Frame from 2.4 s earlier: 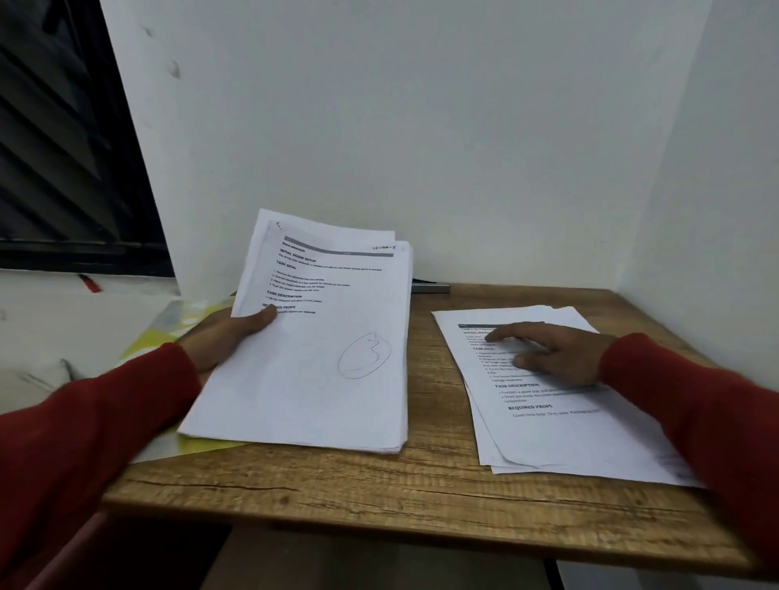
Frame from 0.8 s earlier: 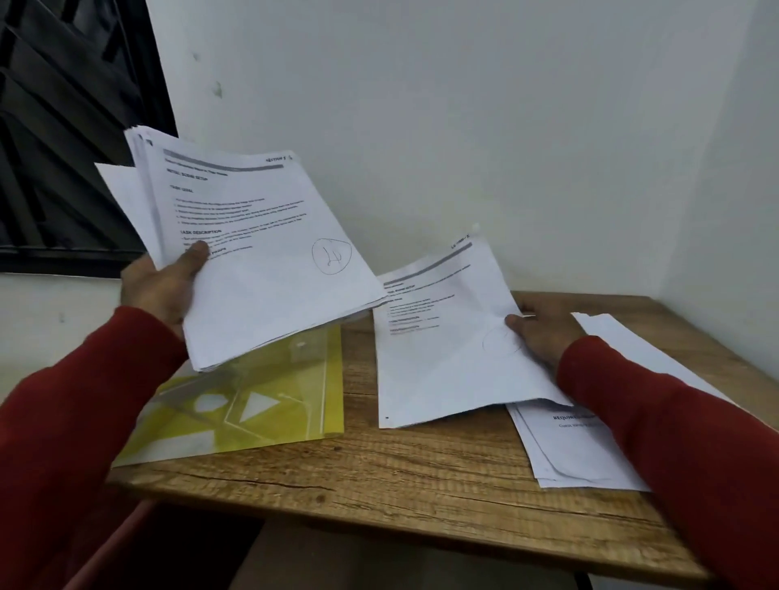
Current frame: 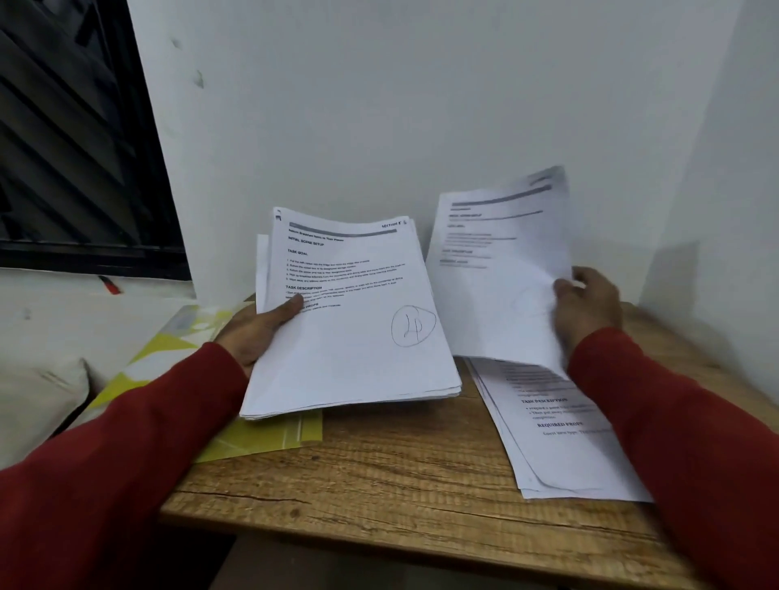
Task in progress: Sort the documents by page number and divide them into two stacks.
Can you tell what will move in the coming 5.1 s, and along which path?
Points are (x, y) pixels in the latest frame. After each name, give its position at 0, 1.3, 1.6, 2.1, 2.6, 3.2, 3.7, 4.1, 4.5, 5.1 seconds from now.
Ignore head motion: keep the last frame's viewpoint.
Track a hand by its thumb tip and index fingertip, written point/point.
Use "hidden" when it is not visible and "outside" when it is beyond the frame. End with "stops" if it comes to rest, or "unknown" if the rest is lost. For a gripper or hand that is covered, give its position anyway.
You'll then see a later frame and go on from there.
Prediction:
stack of printed documents: (347, 314) (307, 322) (236, 321) (274, 324) (333, 336) (324, 333) (289, 354) (324, 329) (320, 332) (206, 339)
printed sheet with circled 3: (502, 277) (487, 382) (487, 382) hidden hidden hidden hidden hidden hidden hidden
printed sheet with circled 4: (353, 310) (443, 291) (419, 304) (421, 371) (468, 416) (468, 416) (468, 416) (468, 416) (468, 416) hidden
printed sheet with circled 5: hidden (305, 320) (227, 320) (265, 324) (379, 304) (487, 255) (392, 339) (471, 272) (530, 244) (359, 343)
printed sheet with circled 6: hidden hidden hidden hidden hidden (330, 330) (289, 366) (409, 368) (480, 328) (329, 460)
sheet with dark bands headed 2946 Kitchen: hidden hidden hidden hidden hidden hidden hidden (327, 329) (324, 330) (209, 336)
left hand: (303, 301)/(309, 301) (258, 302)/(264, 302) (170, 300)/(178, 297) (216, 302)/(226, 300) (287, 298)/(295, 297) (268, 307)/(274, 303) (283, 303)/(287, 302) (279, 302)/(284, 302) (267, 310)/(268, 307) (165, 314)/(166, 312)
right hand: (560, 286)/(557, 278) (502, 295)/(502, 312) (484, 302)/(484, 311) (447, 309)/(459, 326) (439, 295)/(442, 308) (531, 278)/(526, 292) (442, 309)/(445, 307) (504, 281)/(510, 284) (544, 279)/(541, 292) (412, 324)/(407, 325)

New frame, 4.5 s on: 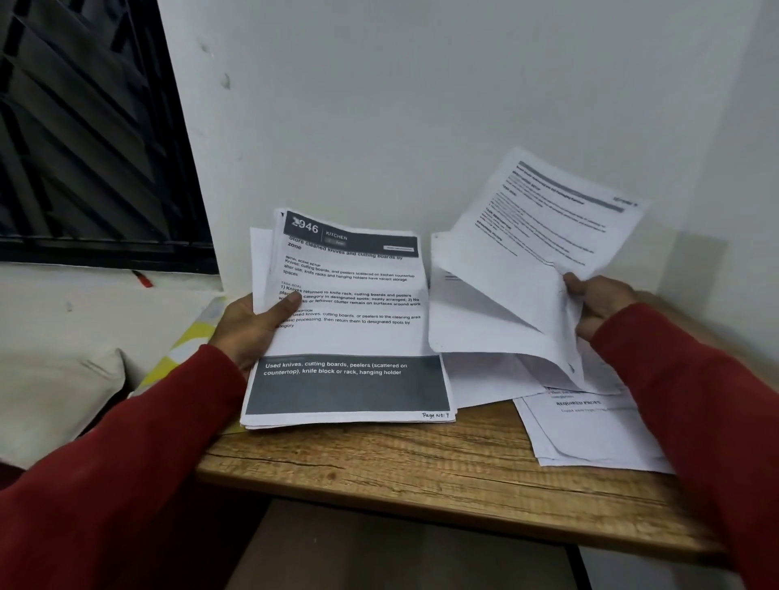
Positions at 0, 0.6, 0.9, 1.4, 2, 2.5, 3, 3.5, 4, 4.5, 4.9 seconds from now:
stack of printed documents: (347, 319) (243, 325) (246, 331) (263, 336) (285, 337) (241, 317) (207, 262) (253, 263) (309, 319) (284, 347) (257, 366)
printed sheet with circled 5: (548, 234) (385, 327) (443, 310) (479, 337) (479, 337) (479, 337) (489, 346) (489, 345) (497, 344) (514, 328) (467, 311)
printed sheet with circled 6: (499, 314) (365, 427) (359, 384) (359, 384) (409, 313) (341, 365) (381, 392) stops
sheet with dark bands headed 2946 Kitchen: (351, 316) (246, 322) (248, 329) (265, 333) (287, 334) (243, 315) (211, 259) (257, 261) (310, 317) (287, 347) (259, 366)
left hand: (298, 297)/(298, 295) (206, 301)/(207, 299) (210, 309)/(209, 306) (231, 315)/(229, 315) (231, 319)/(229, 319) (198, 295)/(193, 290) (160, 258)/(156, 253) (190, 257)/(188, 258) (265, 305)/(260, 309) (241, 330)/(243, 325) (213, 341)/(212, 333)
right hand: (562, 268)/(558, 281) (433, 311)/(428, 312) (495, 283)/(496, 293) (368, 386)/(373, 338) (433, 280)/(444, 309) (382, 383)/(370, 380) (465, 371)/(467, 346) (465, 386)/(466, 350) (503, 347)/(552, 323) (566, 321)/(566, 316) (513, 300)/(511, 300)

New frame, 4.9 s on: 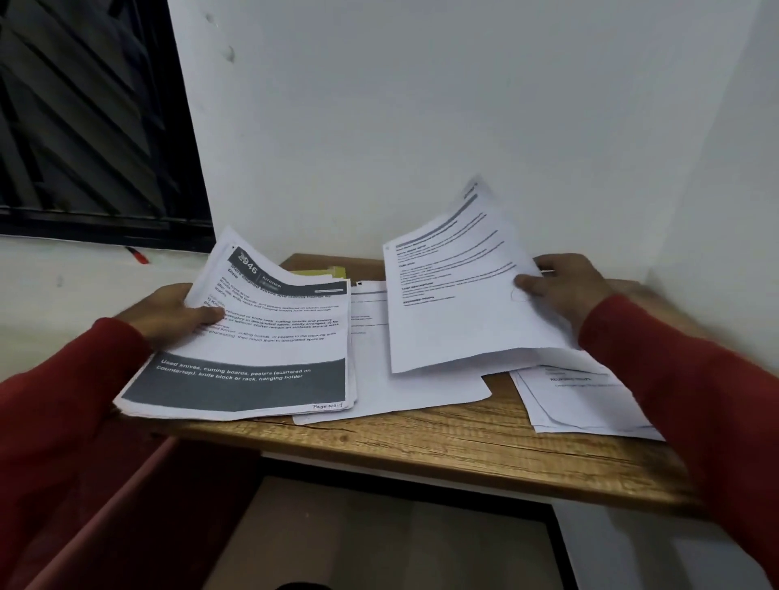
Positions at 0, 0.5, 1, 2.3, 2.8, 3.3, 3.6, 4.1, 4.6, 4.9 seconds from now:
stack of printed documents: (262, 341) (274, 348) (268, 326) (276, 326) (269, 319) (281, 290) (305, 328) (306, 330) (279, 292) (283, 322)
printed sheet with circled 3: hidden hidden hidden (511, 288) (511, 288) (511, 288) (509, 316) (513, 313) (515, 232) (531, 202)
printed sheet with circled 4: hidden hidden hidden (474, 326) (507, 243) (420, 335) (438, 346) stops
printed sheet with circled 5: (469, 292) (435, 331) (426, 333) (412, 356) (412, 356) (412, 356) (412, 356) hidden hidden hidden
sheet with dark bands headed 2946 Kitchen: (264, 341) (276, 346) (270, 326) (278, 324) (272, 317) (283, 287) (308, 326) (308, 327) (281, 290) (285, 320)
left hand: (220, 315)/(218, 307) (240, 338)/(204, 269) (226, 315)/(227, 301) (237, 316)/(239, 306) (226, 306)/(224, 300) (240, 300)/(241, 296) (257, 316)/(258, 304) (257, 318)/(258, 306) (239, 301)/(234, 300) (234, 312)/(233, 303)
right hand: (512, 283)/(510, 283) (478, 313)/(472, 302) (458, 321)/(455, 307) (484, 331)/(512, 337) (575, 235)/(569, 223) (474, 310)/(469, 305) (516, 292)/(533, 294) (554, 315)/(558, 294) (572, 239)/(570, 221) (601, 221)/(608, 202)

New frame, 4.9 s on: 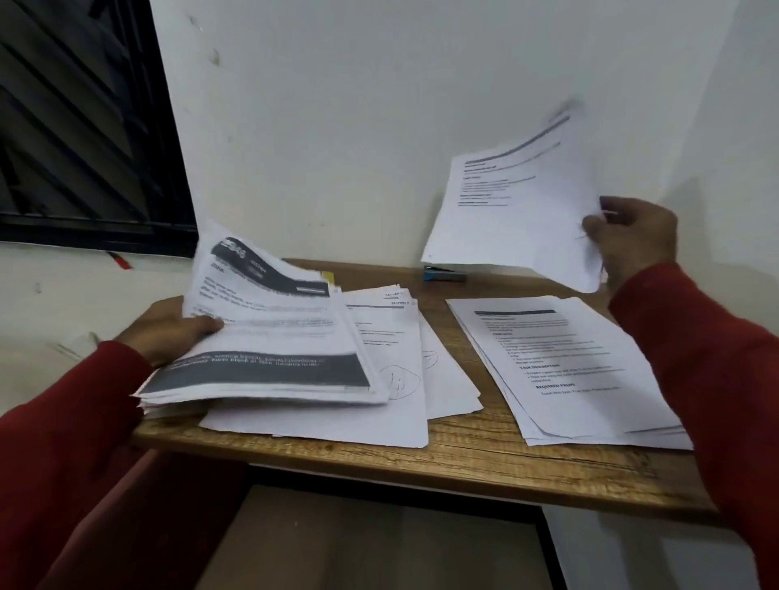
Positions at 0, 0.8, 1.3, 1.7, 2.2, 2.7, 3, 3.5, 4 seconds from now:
stack of printed documents: (270, 328) (250, 300) (381, 306) (401, 295) (404, 282) (407, 303) (374, 295) (343, 336) (306, 329)
printed sheet with circled 3: (517, 207) (402, 354) hidden hidden hidden hidden hidden hidden hidden
sheet with dark bands headed 2946 Kitchen: (273, 326) (253, 297) (382, 300) (402, 290) (407, 271) (416, 267) (379, 266) (355, 316) (321, 308)
loose pile of printed sheets: (566, 371) (566, 371) (566, 371) (566, 371) (566, 371) (566, 371) (566, 371) (571, 369) (504, 360)
left hand: (219, 318)/(219, 310) (199, 300)/(195, 296) (337, 285)/(345, 272) (352, 277)/(363, 272) (351, 274)/(356, 258) (355, 279)/(362, 269) (327, 275)/(335, 265) (311, 306)/(317, 307) (272, 299)/(282, 299)
right hand: (586, 225)/(593, 207) (451, 310)/(445, 289) (456, 292)/(446, 289) (465, 288)/(481, 282) (477, 274)/(494, 277) (482, 270)/(483, 285) (529, 288)/(538, 290) (532, 349)/(575, 345) (494, 345)/(537, 339)

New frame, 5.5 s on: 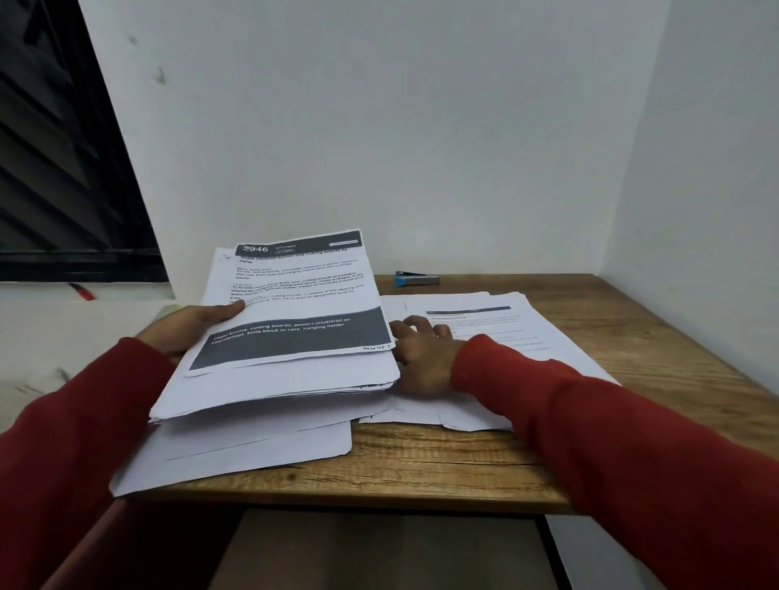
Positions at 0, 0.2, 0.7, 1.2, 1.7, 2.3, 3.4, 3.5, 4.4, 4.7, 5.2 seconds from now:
stack of printed documents: (290, 322) (281, 331) (284, 359) (274, 364) (366, 303) (373, 301) (358, 316) (353, 318) (354, 266) (276, 297) (108, 269)
sheet with dark bands headed 2946 Kitchen: (297, 300) (288, 310) (297, 335) (291, 340) (369, 275) (383, 246) (537, 253) (530, 250) (544, 311) stops
printed sheet with circled 1: hidden hidden hidden hidden hidden hidden (370, 319) (364, 320) (352, 269) (311, 219) (315, 294)
printed sheet with circled 2: hidden hidden hidden hidden hidden hidden hidden hidden hidden (237, 259) (114, 272)
loose pile of printed sheets: (481, 359) (468, 358) (467, 368) (463, 367) (413, 396) stops
left hand: (244, 309)/(262, 311) (237, 319)/(253, 324) (249, 326)/(262, 335) (240, 328)/(258, 333) (315, 284)/(320, 276) (329, 286)/(324, 278) (320, 290)/(316, 282) (317, 291)/(313, 282) (301, 238)/(303, 232) (233, 237)/(240, 231) (49, 279)/(32, 273)
right hand: (379, 362)/(374, 356) (387, 347)/(374, 328) (429, 305)/(420, 284) (445, 341)/(453, 324) (431, 288)/(442, 284) (452, 281)/(469, 280) (600, 289)/(600, 295) (592, 289)/(593, 293) (420, 251)/(432, 253) (414, 222)/(432, 244) (403, 287)/(401, 300)

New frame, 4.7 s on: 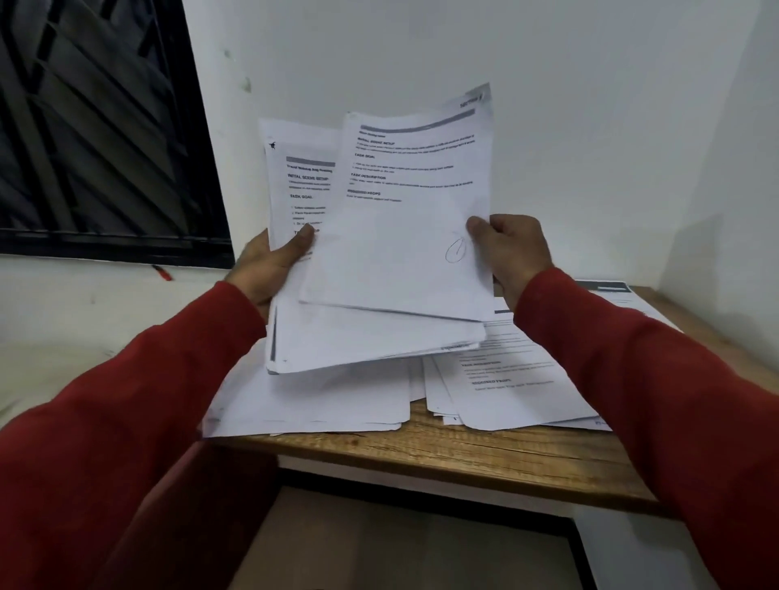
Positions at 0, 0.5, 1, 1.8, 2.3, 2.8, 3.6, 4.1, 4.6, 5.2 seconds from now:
stack of printed documents: (341, 286) (200, 253) (241, 237) (296, 277) (287, 304) (253, 316) (321, 323) (294, 348) (271, 310) (148, 254)
printed sheet with circled 1: (408, 213) (394, 280) (322, 363) (328, 399) (328, 399) (375, 342) (454, 182) (371, 305) (459, 243) (323, 364)
printed sheet with circled 2: (310, 249) (204, 255) (246, 236) (301, 277) (290, 295) (259, 312) (336, 320) (305, 310) (470, 249) (342, 369)
left hand: (310, 229)/(314, 224) (156, 258)/(142, 252) (192, 236)/(183, 229) (247, 263)/(245, 258) (218, 292)/(226, 284) (196, 304)/(204, 296) (282, 299)/(280, 288) (293, 280)/(308, 283) (214, 289)/(225, 288) (90, 248)/(87, 243)
right hand: (473, 224)/(490, 245) (456, 285)/(454, 297) (396, 335)/(402, 337) (416, 268)/(407, 295) (378, 293)/(388, 319) (407, 323)/(414, 298) (499, 224)/(502, 229) (443, 297)/(454, 284) (514, 267)/(516, 257) (388, 331)/(384, 321)

